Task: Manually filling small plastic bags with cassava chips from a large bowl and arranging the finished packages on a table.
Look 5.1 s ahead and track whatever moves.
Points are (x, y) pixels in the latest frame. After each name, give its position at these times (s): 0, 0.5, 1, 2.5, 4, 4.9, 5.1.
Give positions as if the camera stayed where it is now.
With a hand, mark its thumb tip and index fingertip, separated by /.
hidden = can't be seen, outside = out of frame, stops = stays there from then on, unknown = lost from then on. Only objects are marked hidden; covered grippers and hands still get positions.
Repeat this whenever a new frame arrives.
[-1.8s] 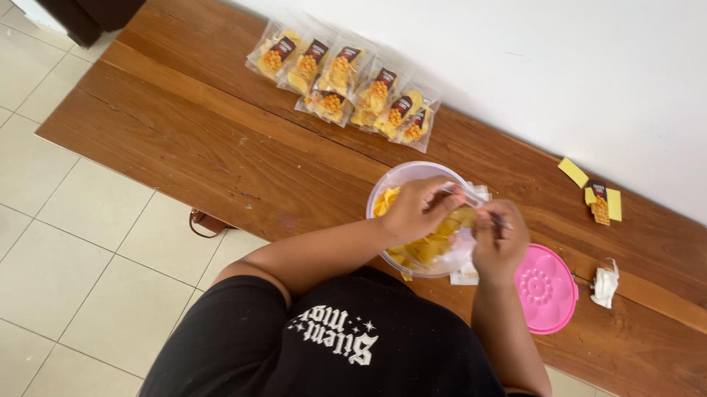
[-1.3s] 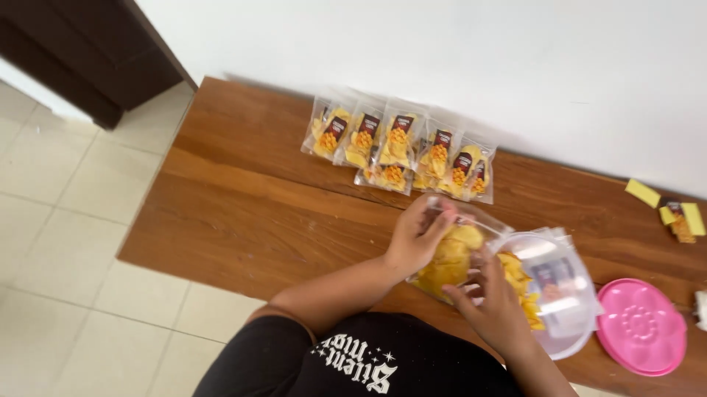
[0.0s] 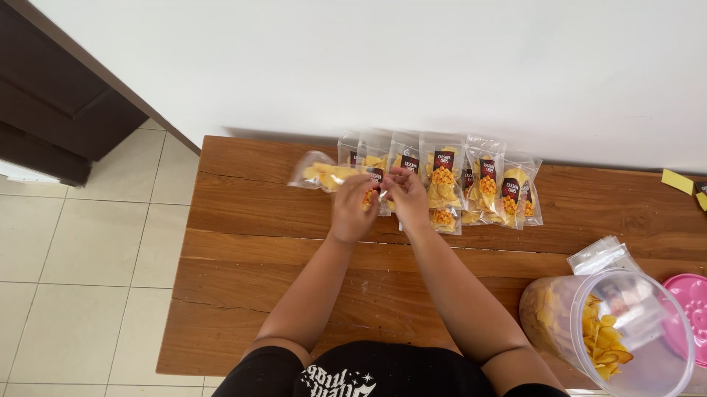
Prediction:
clear plastic bag filled with chips: (329, 176) (288, 173) (294, 154) (578, 297) stops
clear zip bag with brown label: hidden hidden hidden outside outside outside (705, 371)
left hand: (376, 191)/(378, 182) (301, 202)/(301, 189) (316, 180)/(287, 161) (607, 347)/(595, 318) (700, 350)/(679, 310) outside outside
right hand: (386, 182)/(393, 172) (340, 217)/(339, 209) (322, 216)/(320, 186) (648, 374)/(652, 373) outside outside/(693, 355) outside/(681, 352)

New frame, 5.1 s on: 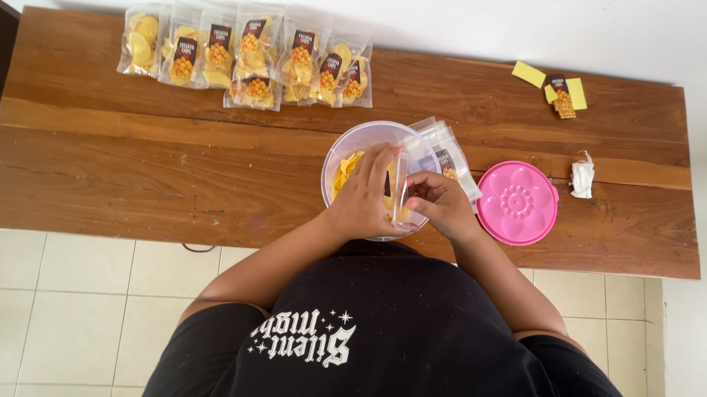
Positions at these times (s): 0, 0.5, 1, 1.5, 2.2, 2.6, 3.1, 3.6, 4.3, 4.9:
clear zip bag with brown label: (394, 187) (391, 190) (393, 194) (392, 176) (391, 176) (378, 177) (396, 198) (391, 206) (392, 207) (396, 197)
left hand: (420, 227)/(402, 148) (415, 222)/(397, 146) (400, 226)/(415, 154) (390, 193)/(399, 179) (390, 194)/(394, 197) (387, 193)/(376, 194) (417, 241)/(404, 146) (385, 230)/(401, 167) (394, 229)/(403, 170) (384, 221)/(401, 159)
right hand: (404, 202)/(402, 185) (397, 198)/(397, 188) (396, 203)/(401, 214) (391, 196)/(403, 210) (392, 201)/(399, 215) (398, 197)/(409, 211) (399, 203)/(401, 218) (397, 197)/(407, 204) (409, 191)/(407, 192) (400, 197)/(407, 196)

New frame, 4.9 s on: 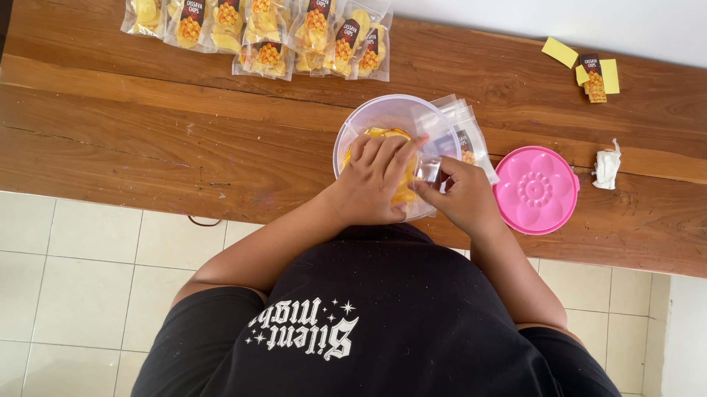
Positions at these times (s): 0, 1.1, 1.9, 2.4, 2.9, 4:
clear zip bag with brown label: (411, 179) (411, 162) (407, 166) (402, 171) (397, 161) (319, 189)
left hand: (397, 203)/(420, 137) (403, 168)/(415, 123) (414, 192)/(412, 127) (395, 181)/(401, 132) (385, 183)/(393, 110) (335, 195)/(329, 147)
right hand: (416, 179)/(423, 178) (423, 187)/(417, 164) (449, 226)/(419, 161) (469, 217)/(432, 165) (464, 209)/(426, 156) (374, 209)/(353, 175)

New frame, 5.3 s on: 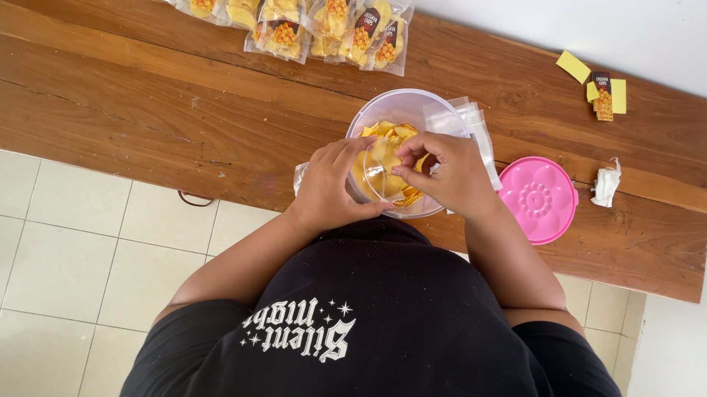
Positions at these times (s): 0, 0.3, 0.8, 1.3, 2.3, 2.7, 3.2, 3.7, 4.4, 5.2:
clear zip bag with brown label: (367, 174) (357, 162) (358, 165) (359, 164) (376, 165) (372, 164) (357, 170) (362, 168) (358, 166) (372, 173)
left hand: (391, 208)/(375, 138) (376, 190)/(348, 129) (380, 193)/(352, 131) (378, 189)/(351, 129) (396, 197)/(372, 130) (397, 194)/(372, 132) (382, 194)/(358, 130) (390, 194)/(365, 130) (383, 195)/(357, 130) (395, 203)/(374, 135)
right hand: (396, 172)/(400, 157) (394, 178)/(388, 157) (377, 196)/(369, 175) (377, 194)/(367, 177) (415, 153)/(408, 133) (413, 142)/(417, 132) (381, 177)/(375, 157) (379, 180)/(375, 164) (409, 160)/(410, 148) (406, 167)/(403, 151)

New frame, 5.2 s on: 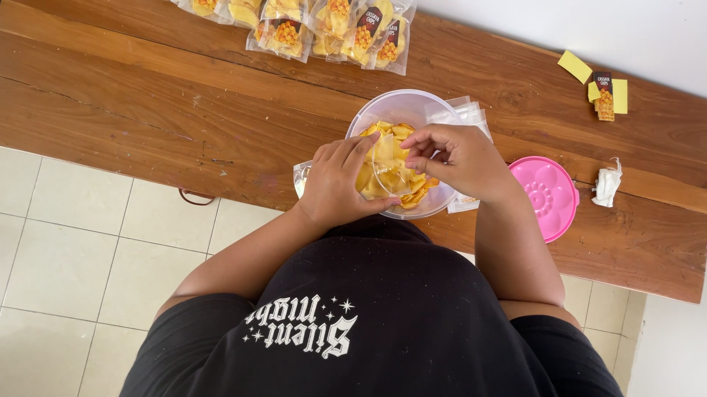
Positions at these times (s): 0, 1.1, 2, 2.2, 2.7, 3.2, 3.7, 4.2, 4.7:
clear zip bag with brown label: (376, 171) (378, 197) (403, 152) (403, 153) (416, 152) (417, 167) (410, 158) (404, 156) (407, 153)
left hand: (398, 201)/(378, 134) (406, 181)/(437, 171) (418, 189)/(393, 99) (420, 186)/(393, 103) (439, 179)/(431, 107) (425, 177)/(437, 143) (417, 174)/(414, 125) (411, 179)/(403, 126) (418, 176)/(401, 129)
right hand: (410, 166)/(407, 149) (418, 186)/(421, 186) (437, 140)/(434, 148) (428, 139)/(432, 147) (404, 195)/(421, 168) (380, 237)/(403, 163) (411, 199)/(404, 159) (390, 167)/(393, 142) (400, 187)/(395, 169)

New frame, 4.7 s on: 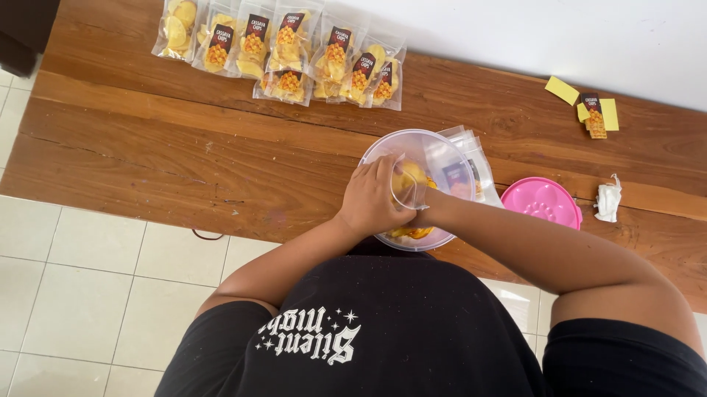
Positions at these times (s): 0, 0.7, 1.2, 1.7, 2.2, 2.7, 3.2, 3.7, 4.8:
handful of yellow cassava chips: hidden (450, 168) (446, 176) (450, 171) (442, 162) (437, 170) (433, 167) (412, 175) hidden
right hand: (403, 216)/(397, 199) (435, 181)/(450, 159) (428, 183)/(443, 170) (435, 181)/(445, 162) (427, 168)/(431, 154) (420, 187)/(418, 162) (419, 185)/(414, 155) (437, 178)/(420, 160) (421, 184)/(421, 182)

